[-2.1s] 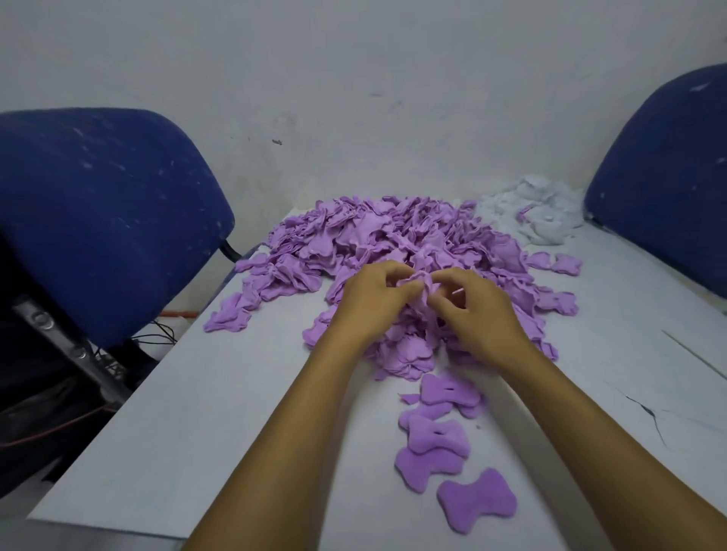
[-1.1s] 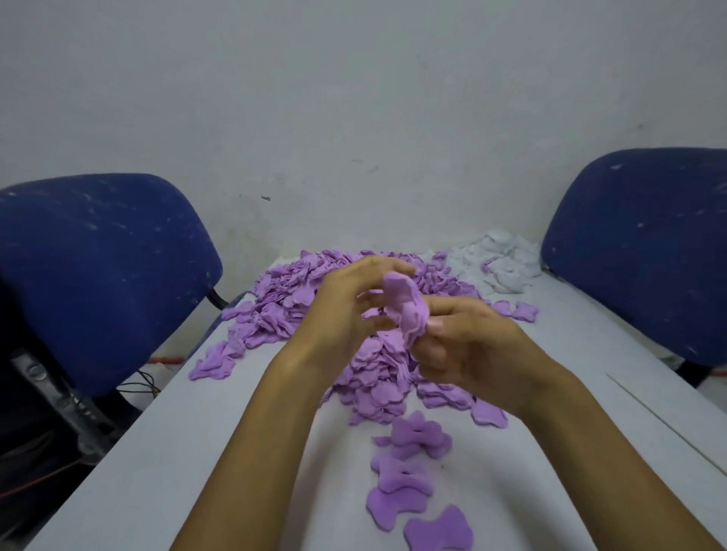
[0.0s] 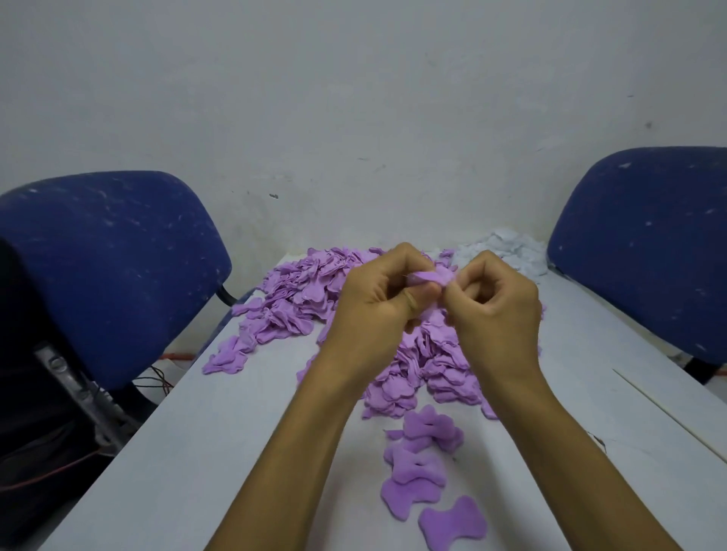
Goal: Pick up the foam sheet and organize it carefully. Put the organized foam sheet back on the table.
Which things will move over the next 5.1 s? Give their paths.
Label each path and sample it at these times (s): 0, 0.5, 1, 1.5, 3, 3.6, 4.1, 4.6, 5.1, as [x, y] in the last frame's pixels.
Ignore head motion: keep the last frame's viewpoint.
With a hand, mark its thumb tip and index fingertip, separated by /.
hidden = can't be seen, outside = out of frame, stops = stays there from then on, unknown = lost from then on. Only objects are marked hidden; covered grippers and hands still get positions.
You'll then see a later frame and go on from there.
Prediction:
purple bow-shaped foam piece: [435, 277] [463, 282] [444, 308] [421, 294] [455, 285] [436, 307] [413, 279] [412, 284] [389, 308]
left hand: [436, 284]/[437, 292] [476, 301]/[459, 286] [423, 292]/[429, 285] [402, 286]/[403, 277] [471, 294]/[460, 295] [424, 292]/[422, 289] [413, 273]/[412, 279] [407, 273]/[411, 280] [380, 294]/[380, 292]
right hand: [445, 284]/[451, 294] [436, 273]/[453, 266] [418, 301]/[429, 296] [399, 308]/[396, 276] [446, 295]/[454, 308] [423, 303]/[425, 285] [414, 290]/[409, 292] [423, 289]/[405, 301] [390, 311]/[385, 341]

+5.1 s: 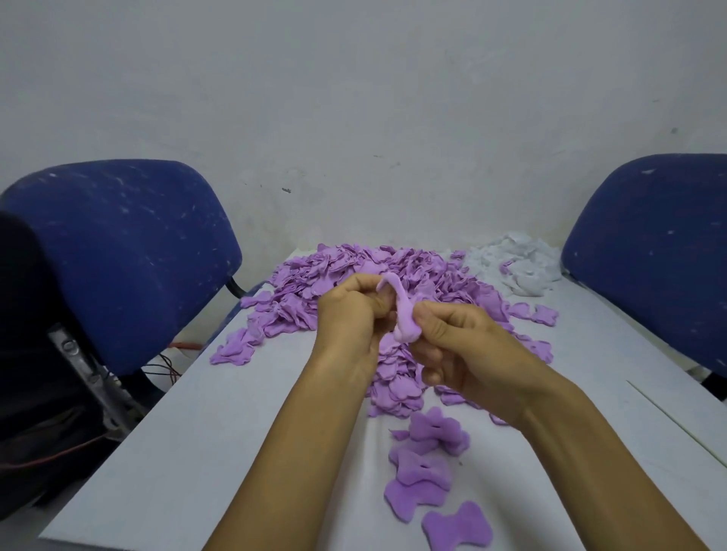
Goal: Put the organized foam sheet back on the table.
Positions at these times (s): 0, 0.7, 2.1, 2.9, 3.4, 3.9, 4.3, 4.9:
purple bow-shaped foam piece: [402, 307] [424, 288] [460, 274] [448, 284] [426, 281] [428, 288] [431, 439] [431, 439]
left hand: [392, 293]/[392, 291] [408, 298]/[413, 299] [458, 296]/[456, 283] [447, 289]/[454, 293] [426, 278]/[415, 266] [401, 259]/[421, 274] [384, 304]/[394, 304] [389, 316]/[387, 317]
right hand: [403, 310]/[398, 340] [409, 312]/[403, 306] [463, 265]/[453, 264] [455, 262]/[447, 278] [445, 272]/[435, 273] [456, 264]/[440, 263] [432, 330]/[425, 330] [414, 330]/[406, 319]

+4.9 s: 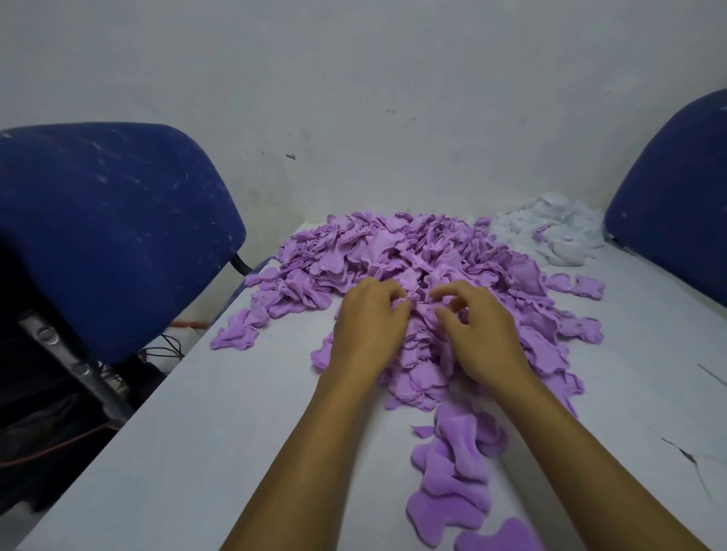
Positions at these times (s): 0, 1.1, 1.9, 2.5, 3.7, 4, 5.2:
purple bow-shaped foam piece: [420, 308] [425, 316] [485, 288] [448, 303] [436, 322] [427, 341] [439, 322]
left hand: [408, 293]/[406, 294] [417, 286]/[426, 277] [473, 272]/[468, 290] [448, 297]/[440, 311] [416, 303]/[423, 312] [414, 308]/[409, 320] [436, 300]/[438, 310]
right hand: [438, 308]/[428, 296] [437, 329]/[418, 312] [503, 303]/[483, 311] [452, 322]/[465, 342] [415, 341]/[411, 293] [414, 361]/[439, 374] [446, 354]/[434, 343]

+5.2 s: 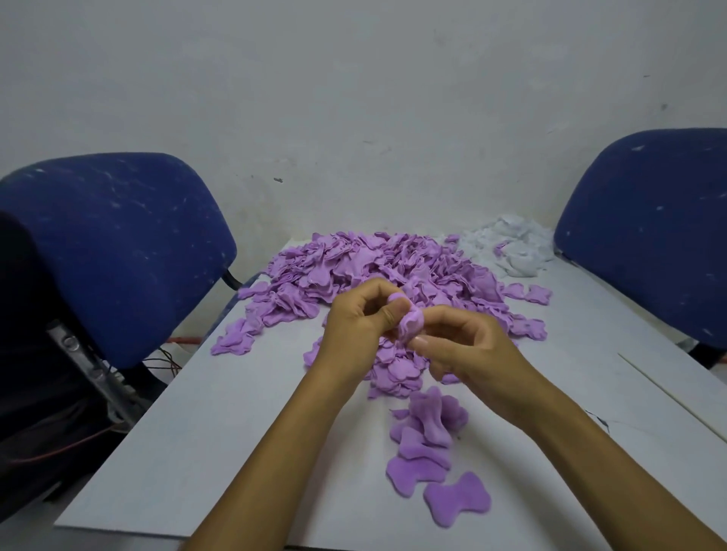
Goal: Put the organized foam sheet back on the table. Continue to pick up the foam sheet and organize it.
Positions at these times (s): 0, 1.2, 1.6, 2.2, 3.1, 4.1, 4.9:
purple bow-shaped foam piece: [408, 318] [438, 327] [433, 299] [428, 334] [459, 314] [420, 309] [425, 437]
left hand: [406, 302]/[407, 309] [417, 306]/[421, 310] [427, 303]/[416, 287] [433, 317]/[438, 332] [444, 312]/[461, 350] [408, 296]/[413, 295] [382, 315]/[390, 321]
right hand: [412, 341]/[404, 332] [418, 334]/[421, 318] [440, 302]/[439, 300] [426, 323]/[426, 315] [454, 295]/[461, 296] [438, 298]/[437, 291] [449, 310]/[445, 320]

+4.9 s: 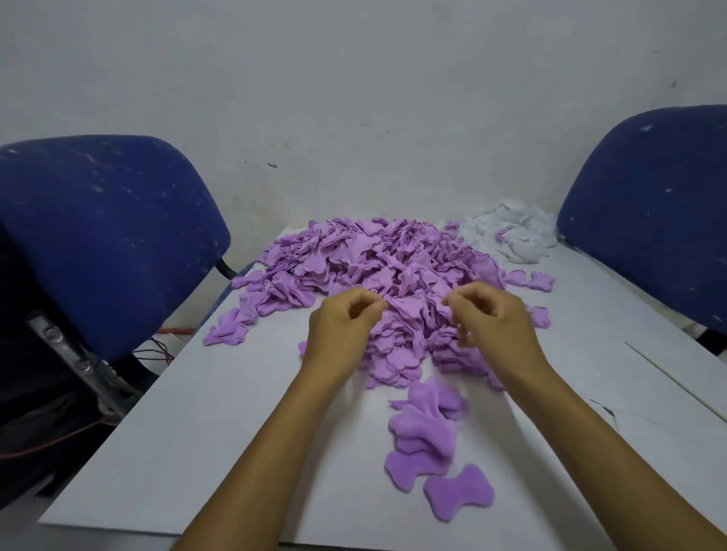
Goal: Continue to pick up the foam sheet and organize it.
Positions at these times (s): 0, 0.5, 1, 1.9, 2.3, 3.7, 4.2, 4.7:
purple bow-shaped foam piece: hidden [392, 343] [406, 308] [412, 292] [418, 296] [427, 310] [414, 314] [382, 320]
left hand: [379, 303]/[388, 309] [380, 357]/[396, 336] [404, 314]/[397, 305] [404, 287]/[400, 290] [416, 295]/[415, 298] [420, 294]/[426, 296] [396, 300]/[396, 294] [382, 310]/[374, 285]
right hand: [450, 297]/[446, 307] [396, 349]/[396, 340] [406, 314]/[411, 325] [408, 306]/[431, 316] [422, 304]/[426, 319] [419, 308]/[434, 304] [401, 331]/[391, 284] [372, 329]/[401, 353]

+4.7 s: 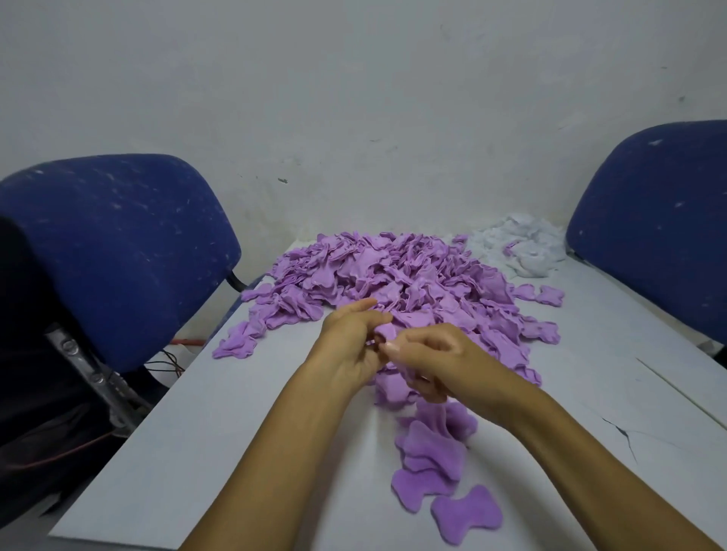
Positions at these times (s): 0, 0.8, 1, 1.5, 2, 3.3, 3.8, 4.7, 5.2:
purple bow-shaped foam piece: [389, 336] [419, 313] [421, 316] [455, 319] [416, 308] [438, 304] [443, 302] [432, 425] [432, 425]
left hand: [389, 325]/[381, 301] [421, 310]/[420, 294] [415, 316]/[414, 304] [452, 310]/[455, 303] [414, 293]/[408, 288] [449, 294]/[479, 302] [421, 303]/[429, 292] [397, 328]/[404, 326] [391, 365]/[404, 361]
right hand: [379, 346]/[407, 370] [422, 319]/[423, 330] [418, 329]/[437, 347] [446, 321]/[451, 327] [422, 323]/[414, 310] [454, 291]/[448, 295] [466, 297]/[460, 291] [449, 316]/[437, 319] [413, 373]/[406, 362]

